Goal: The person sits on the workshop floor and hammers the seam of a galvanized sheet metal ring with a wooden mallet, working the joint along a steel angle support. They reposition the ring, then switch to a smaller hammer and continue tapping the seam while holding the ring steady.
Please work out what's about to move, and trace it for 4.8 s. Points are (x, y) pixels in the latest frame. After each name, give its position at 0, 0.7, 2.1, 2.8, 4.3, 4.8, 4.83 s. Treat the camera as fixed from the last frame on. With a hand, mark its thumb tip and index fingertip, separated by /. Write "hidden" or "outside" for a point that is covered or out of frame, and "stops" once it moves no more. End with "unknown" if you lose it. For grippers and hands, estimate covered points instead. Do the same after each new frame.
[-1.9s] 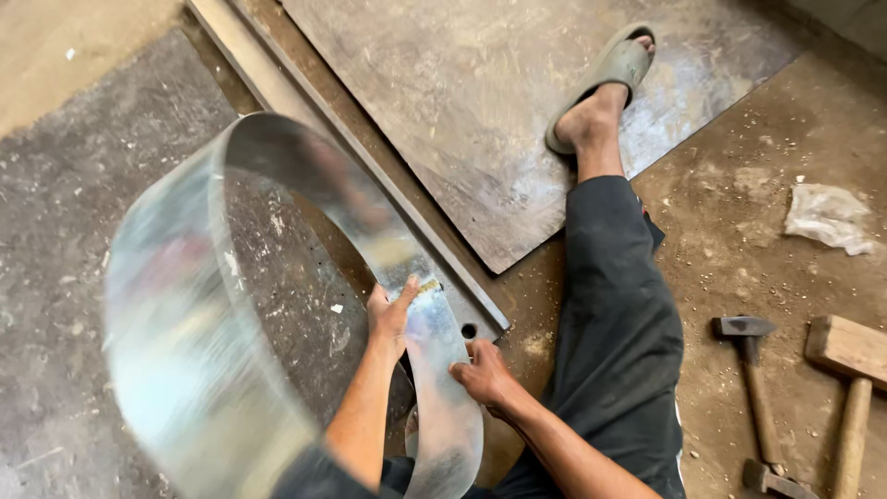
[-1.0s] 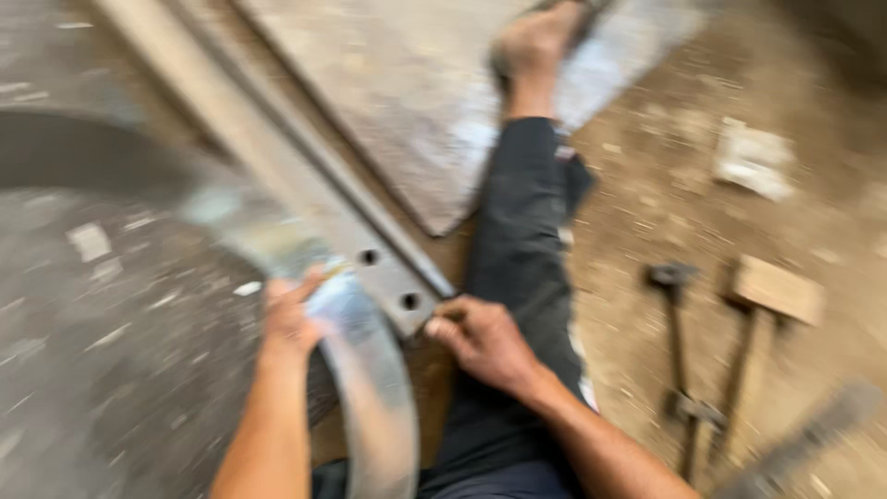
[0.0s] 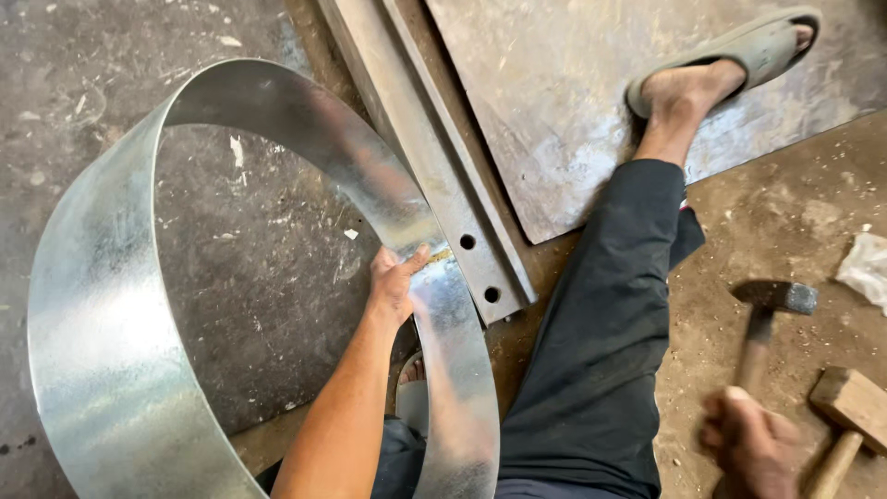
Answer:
galvanized sheet metal ring: (263, 298) (267, 292) (258, 298) (267, 276) (242, 262) (237, 265) (240, 258)
small steel hammer with wooden handle: (755, 347) (499, 283) (510, 291) (493, 278) (489, 265) (486, 266) (480, 265)
right hand: (738, 387)/(713, 399) (514, 319)/(519, 349) (506, 322)/(508, 348) (505, 312)/(506, 328) (496, 304)/(506, 332) stops

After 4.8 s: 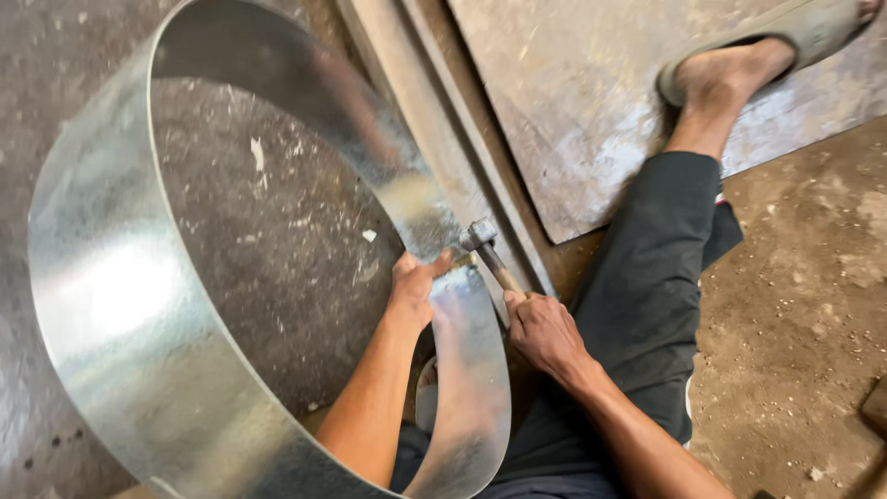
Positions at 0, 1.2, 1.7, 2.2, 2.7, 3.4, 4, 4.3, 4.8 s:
galvanized sheet metal ring: (268, 256) (270, 252) (267, 257) (258, 246) (248, 277) (259, 301) (264, 275) (263, 274) (266, 264)
small steel hammer with wooden handle: (498, 266) (498, 259) (511, 254) (486, 251) (483, 260) (504, 279) (517, 278) (517, 274) (516, 264)
left hand: (452, 256)/(442, 236) (452, 259)/(445, 249) (452, 262)/(444, 255) (444, 253)/(429, 243) (450, 254)/(417, 199) (465, 280)/(431, 216) (465, 278)/(434, 213) stops
right hand: (511, 298)/(523, 325) (509, 287)/(519, 309) (509, 277)/(518, 302) (500, 280)/(518, 302) (492, 290)/(511, 316) (512, 312)/(522, 341) (516, 310)/(522, 334) (517, 309)/(522, 327) (524, 295)/(530, 320)

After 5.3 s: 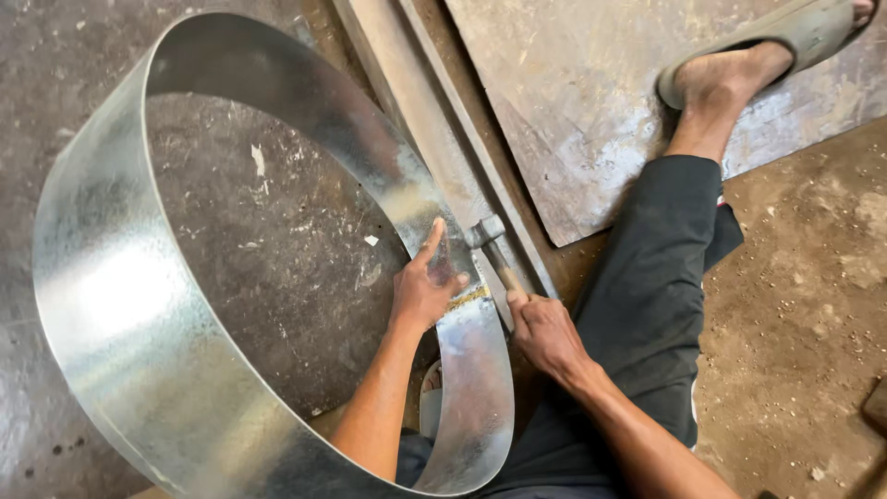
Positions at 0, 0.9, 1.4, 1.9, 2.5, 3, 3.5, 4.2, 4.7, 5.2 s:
galvanized sheet metal ring: (272, 266) (273, 257) (268, 249) (269, 246) (266, 241) (269, 241) (255, 235) (262, 226) (246, 227) (274, 272)
small steel hammer with wooden handle: (500, 266) (493, 265) (513, 264) (497, 248) (500, 243) (488, 249) (507, 245) (483, 242) (475, 247) (510, 282)
left hand: (465, 280)/(439, 218) (465, 281)/(440, 220) (462, 282)/(439, 222) (465, 281)/(441, 219) (461, 283)/(440, 221) (462, 283)/(442, 223) (459, 285)/(439, 226) (461, 287)/(438, 221) (446, 260)/(411, 188) (464, 292)/(431, 221)
right hand: (513, 300)/(525, 322) (510, 292)/(521, 318) (510, 288)/(519, 313) (506, 279)/(514, 306) (510, 274)/(516, 300) (502, 273)/(511, 298) (504, 271)/(512, 296) (493, 264)/(509, 293) (484, 276)/(501, 304) (519, 317)/(519, 343)

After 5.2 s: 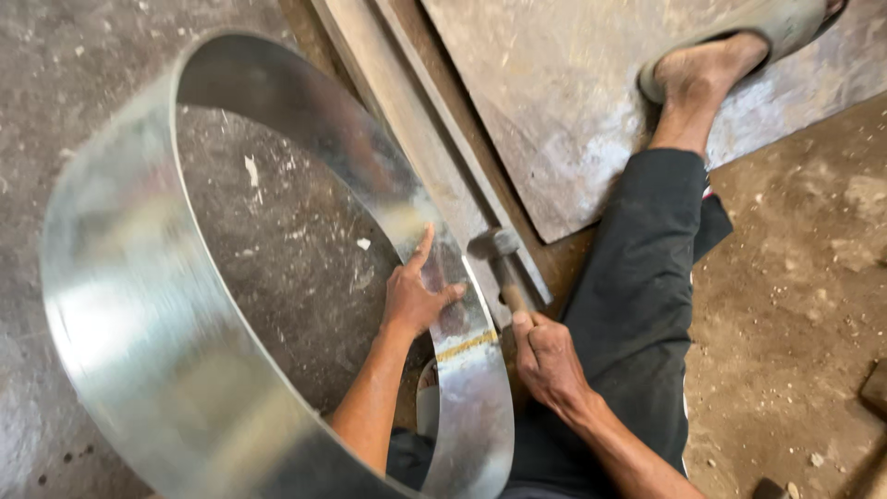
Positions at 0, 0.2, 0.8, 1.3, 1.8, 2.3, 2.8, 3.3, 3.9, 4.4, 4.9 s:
galvanized sheet metal ring: (274, 280) (271, 272) (266, 273) (266, 278) (268, 276) (261, 270) (263, 266) (268, 259) (265, 256) (254, 256) (262, 245)
small steel hammer with wooden handle: (507, 281) (494, 280) (505, 278) (512, 274) (495, 268) (509, 272) (516, 259) (493, 259) (490, 259) (516, 258) (490, 244)
right hand: (518, 317)/(519, 343) (507, 309)/(517, 338) (511, 310)/(520, 335) (516, 300)/(516, 320) (510, 303)/(522, 328) (509, 300)/(520, 324) (522, 292)/(527, 313) (508, 291)/(518, 314) (506, 286)/(516, 310) (512, 282)/(519, 307) (500, 278)/(515, 304)

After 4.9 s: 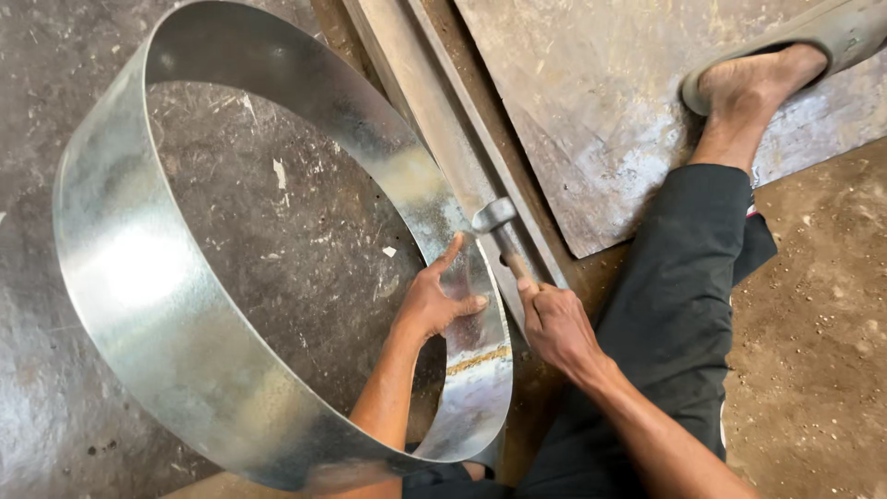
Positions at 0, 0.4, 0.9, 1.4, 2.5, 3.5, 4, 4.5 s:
galvanized sheet metal ring: (283, 245) (276, 249) (284, 244) (278, 242) (308, 280) (295, 275) stops
small steel hammer with wooden handle: (511, 252) (534, 250) (510, 248) (525, 251) (522, 289) (579, 299) (534, 292) (535, 277)
left hand: (484, 307)/(459, 235) (484, 305)/(458, 235) (486, 304)/(459, 231) (484, 305)/(459, 237) (501, 348)/(474, 268) (485, 298)/(454, 227) stops
right hand: (521, 288)/(534, 314) (532, 279)/(538, 309) (520, 278)/(535, 310) (522, 275)/(533, 300) (535, 323)/(554, 350) (600, 314)/(615, 371) (543, 321)/(557, 348) (545, 312)/(552, 339)

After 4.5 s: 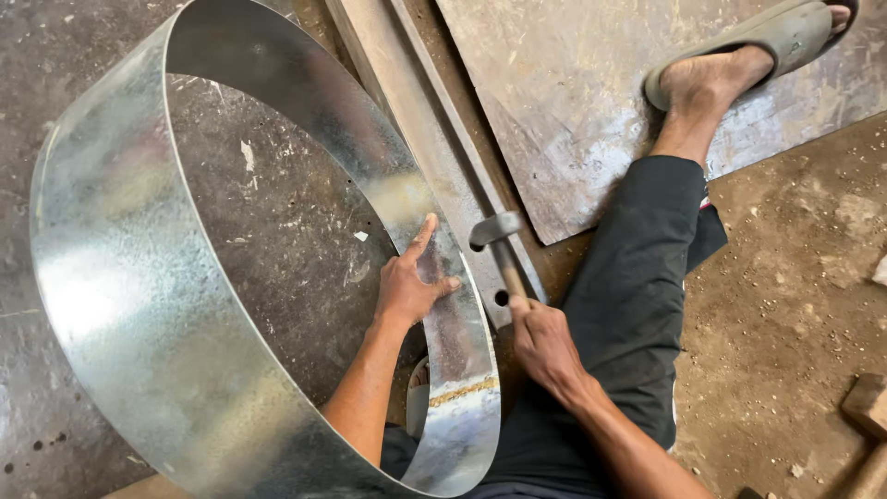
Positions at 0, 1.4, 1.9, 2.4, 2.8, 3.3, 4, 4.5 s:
galvanized sheet metal ring: (265, 259) (261, 251) (260, 251) (256, 249) (261, 248) (256, 243) (258, 235) (252, 238)
small steel hammer with wooden handle: (507, 268) (505, 270) (500, 256) (480, 264) (492, 250) (488, 256) (479, 247) (498, 254)
right hand: (516, 302)/(522, 328) (502, 301)/(511, 323) (507, 292)/(512, 316) (494, 292)/(507, 319) (501, 286)/(508, 309) (492, 288)/(505, 313) (493, 283)/(503, 305) (494, 280)/(500, 300)

